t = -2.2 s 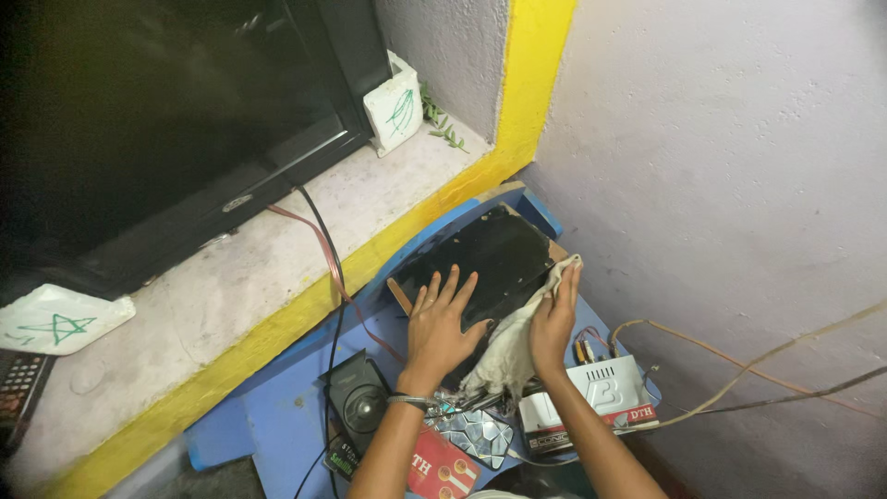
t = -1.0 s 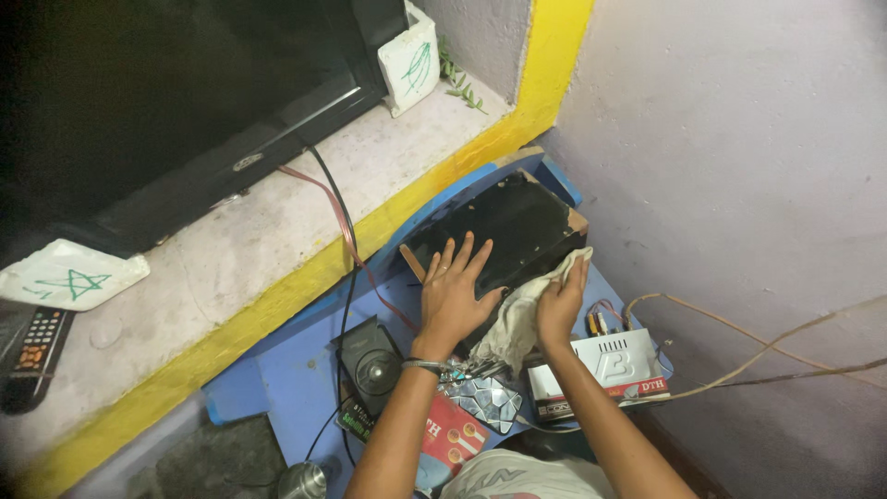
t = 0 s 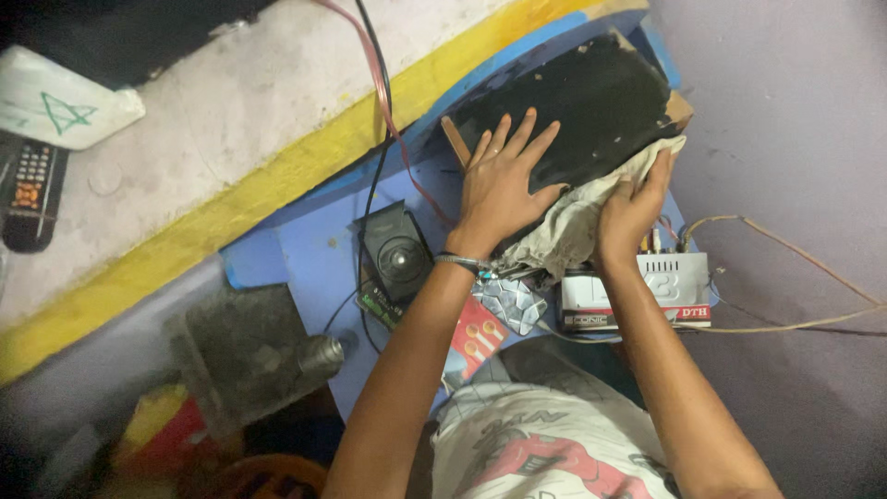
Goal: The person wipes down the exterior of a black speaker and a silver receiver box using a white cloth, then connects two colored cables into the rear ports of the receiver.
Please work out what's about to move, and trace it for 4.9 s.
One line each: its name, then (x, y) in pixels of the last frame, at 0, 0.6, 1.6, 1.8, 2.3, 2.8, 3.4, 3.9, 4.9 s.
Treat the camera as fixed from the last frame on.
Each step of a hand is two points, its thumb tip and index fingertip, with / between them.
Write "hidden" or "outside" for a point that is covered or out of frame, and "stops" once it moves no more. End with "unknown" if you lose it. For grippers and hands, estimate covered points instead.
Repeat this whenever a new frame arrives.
white cloth: (575, 225) (565, 218) (562, 220) (556, 230) (565, 226) (561, 228) (542, 238) (565, 317) (518, 268)
large black speaker box: (575, 122) (570, 121) (558, 116) (559, 118) (566, 121) (565, 124) (570, 122) (568, 129) (575, 125)
left hand: (562, 193)/(556, 121) (550, 185)/(545, 118) (550, 195)/(535, 123) (545, 202)/(539, 121) (502, 215)/(538, 126) (507, 212)/(538, 126) (509, 211)/(539, 126) (523, 219)/(539, 130) (532, 216)/(549, 152)
right hand: (626, 179)/(665, 146) (599, 180)/(634, 129) (598, 186)/(607, 128) (583, 195)/(576, 142) (584, 202)/(575, 154) (603, 193)/(617, 144) (558, 225)/(548, 199) (579, 279)/(586, 230) (532, 222)/(538, 207)

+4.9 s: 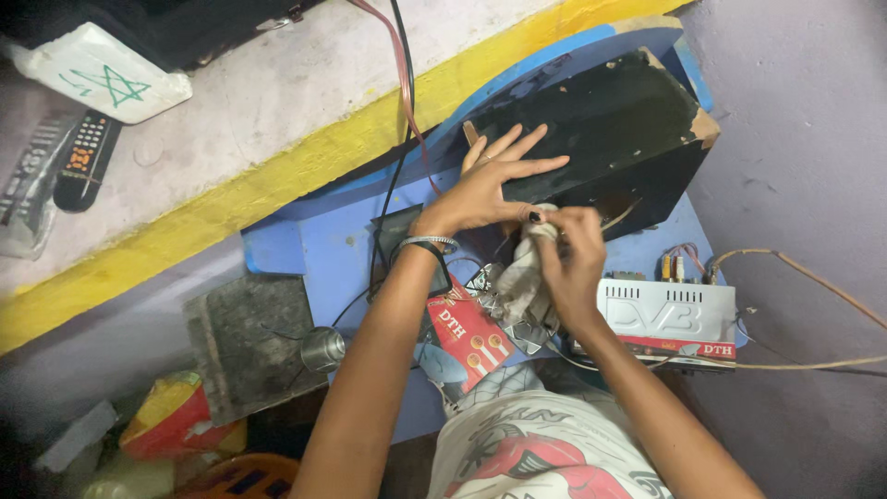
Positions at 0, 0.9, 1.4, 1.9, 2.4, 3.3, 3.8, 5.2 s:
white cloth: (524, 277) (515, 286) (520, 293) (521, 300) (523, 297) (523, 294) (556, 285) (575, 370)
large black speaker box: (593, 139) (591, 143) (596, 141) (594, 146) (600, 148) (607, 159) (607, 160) (607, 182)
left hand: (544, 227)/(565, 164) (531, 219)/(565, 167) (531, 220)/(568, 168) (530, 219)/(566, 165) (536, 230)/(573, 178) (548, 245)/(584, 197) (547, 243)/(583, 194) (562, 294)/(571, 265)
right hand: (542, 232)/(548, 217) (537, 254)/(520, 230) (550, 268)/(535, 242) (549, 274)/(548, 259) (573, 259)/(579, 249) (569, 260)/(571, 255) (626, 247)/(627, 240) (615, 335)/(600, 334)

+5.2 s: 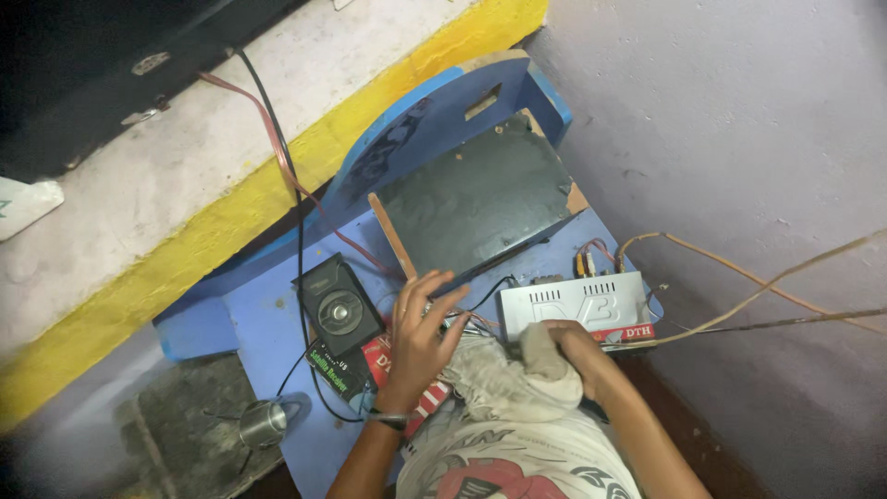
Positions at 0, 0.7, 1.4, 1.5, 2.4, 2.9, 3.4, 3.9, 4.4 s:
white cloth: (516, 377) (618, 420) (627, 427) (629, 426) (633, 427) (635, 424) (623, 424) (600, 395) (580, 360)
smartphone with patterned case: (457, 331) (457, 331) (457, 331) (457, 331) (465, 347) (505, 388) (510, 348) (520, 364) (490, 365)
left hand: (466, 317)/(463, 289) (535, 416)/(538, 407) (507, 356)/(503, 337) (495, 360)/(495, 342) (466, 379)/(486, 337) (500, 421)/(503, 350) (481, 377)/(461, 294) (476, 405)/(479, 316) (451, 344)/(513, 342)
right hand: (543, 333)/(529, 336) (635, 373)/(618, 356) (633, 395)/(605, 387) (639, 396)/(610, 387) (639, 391)/(617, 385) (637, 387)/(615, 382) (581, 347)/(553, 367) (576, 322)/(551, 318) (566, 267)/(553, 285)

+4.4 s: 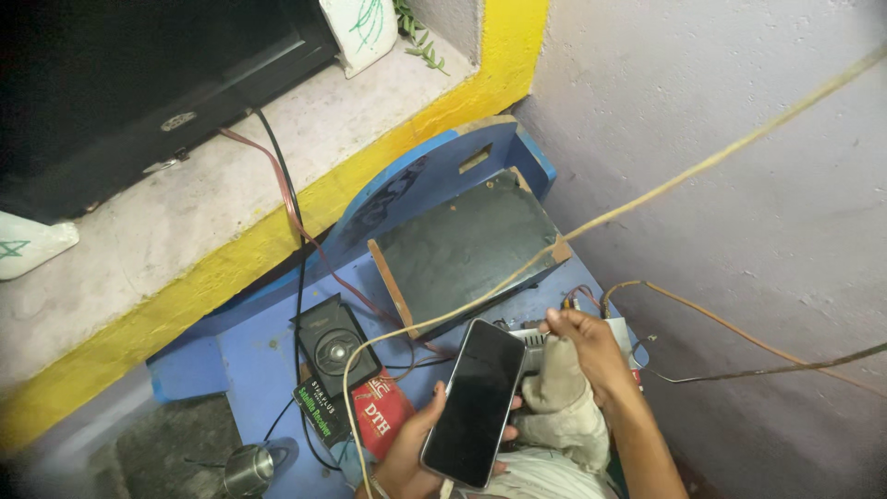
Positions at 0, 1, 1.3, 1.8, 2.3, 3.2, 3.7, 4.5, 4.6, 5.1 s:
white cloth: (563, 405) (534, 385) (524, 342) (526, 327) (541, 414) (518, 371) (547, 399) (531, 407) (540, 408) (510, 395)
smartphone with patterned case: (474, 402) (494, 379) (497, 390) (500, 391) (484, 356) (505, 383) (535, 450) (472, 462) (471, 429) (444, 328)
left hand: (437, 382)/(497, 383) (453, 363)/(513, 373) (463, 368)/(513, 381) (468, 373)/(518, 384) (445, 346)/(499, 350) (477, 376)/(507, 369) (504, 477)/(534, 435) (423, 478)/(465, 444) (436, 461)/(469, 415) (409, 321)/(448, 310)
right hand: (551, 312)/(538, 329) (498, 436)/(477, 401) (519, 358)/(510, 323) (538, 348)/(518, 308) (497, 454)/(485, 420) (525, 394)/(513, 354) (608, 337)/(607, 320) (566, 357)/(563, 340) (557, 361)/(552, 344) (531, 329)/(524, 313)

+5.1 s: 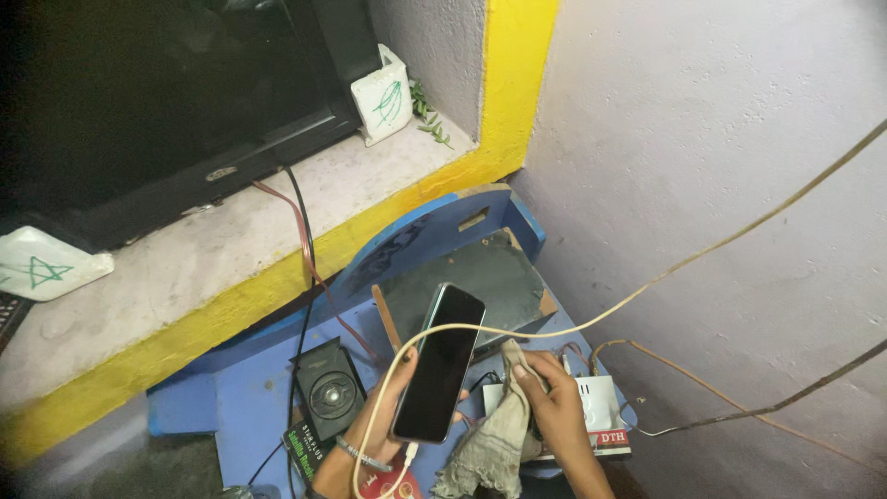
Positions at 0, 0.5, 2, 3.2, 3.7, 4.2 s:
white cloth: (496, 437) (502, 430) (508, 442) (508, 454) (503, 413) (520, 411)
large black speaker box: (471, 294) (471, 294) (471, 294) (471, 294) (467, 305) (491, 300)
smartphone with patterned case: (439, 363) (378, 289) (352, 179) (333, 181) stops
left hand: (408, 353)/(444, 349) (369, 296)/(382, 264) (371, 215)/(330, 181) (414, 269)/(414, 251) (396, 268)/(397, 265) (418, 286)/(422, 274)
right hand: (518, 372)/(513, 358) (515, 377)/(507, 364) (534, 391)/(529, 379) (548, 397)/(541, 390) (534, 336)/(560, 306) (561, 334)/(585, 307)

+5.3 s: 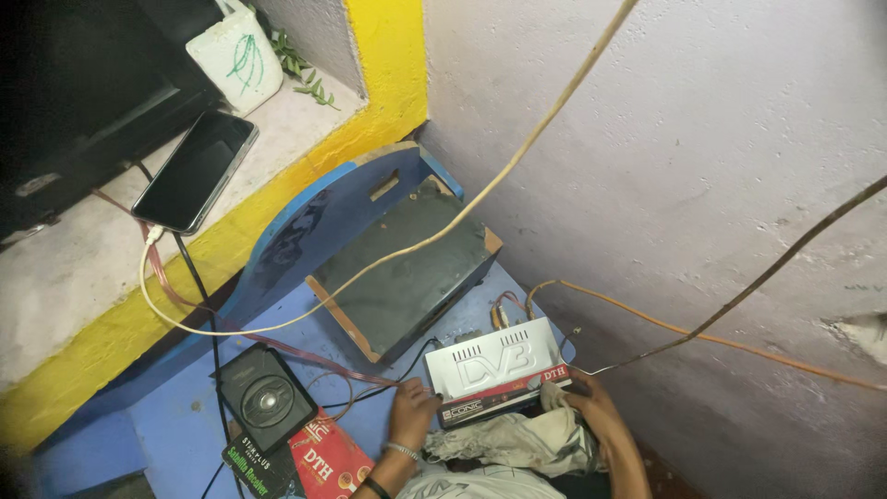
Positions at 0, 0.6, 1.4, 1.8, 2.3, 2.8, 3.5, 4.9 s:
white cloth: (534, 438) (553, 436) (564, 441) (559, 433) (524, 392) (471, 287) (446, 275) (449, 282)
silver DVB receiver box: (498, 369) (504, 372) (500, 390) (488, 381) (427, 326) (400, 270) (401, 252) (384, 267)
left hand: (437, 396)/(422, 379) (460, 391)/(455, 396) (447, 448)/(431, 422) (431, 447)/(414, 410) (368, 382)/(354, 359) (364, 321)/(360, 317) (363, 313)/(359, 310) (364, 311)/(360, 310)
right hand: (565, 397)/(569, 373) (570, 400)/(564, 381) (584, 401)/(582, 370) (580, 384)/(582, 353) (528, 331)/(525, 286) (490, 209)/(492, 194) (382, 307)/(355, 280) (378, 211)/(357, 197)

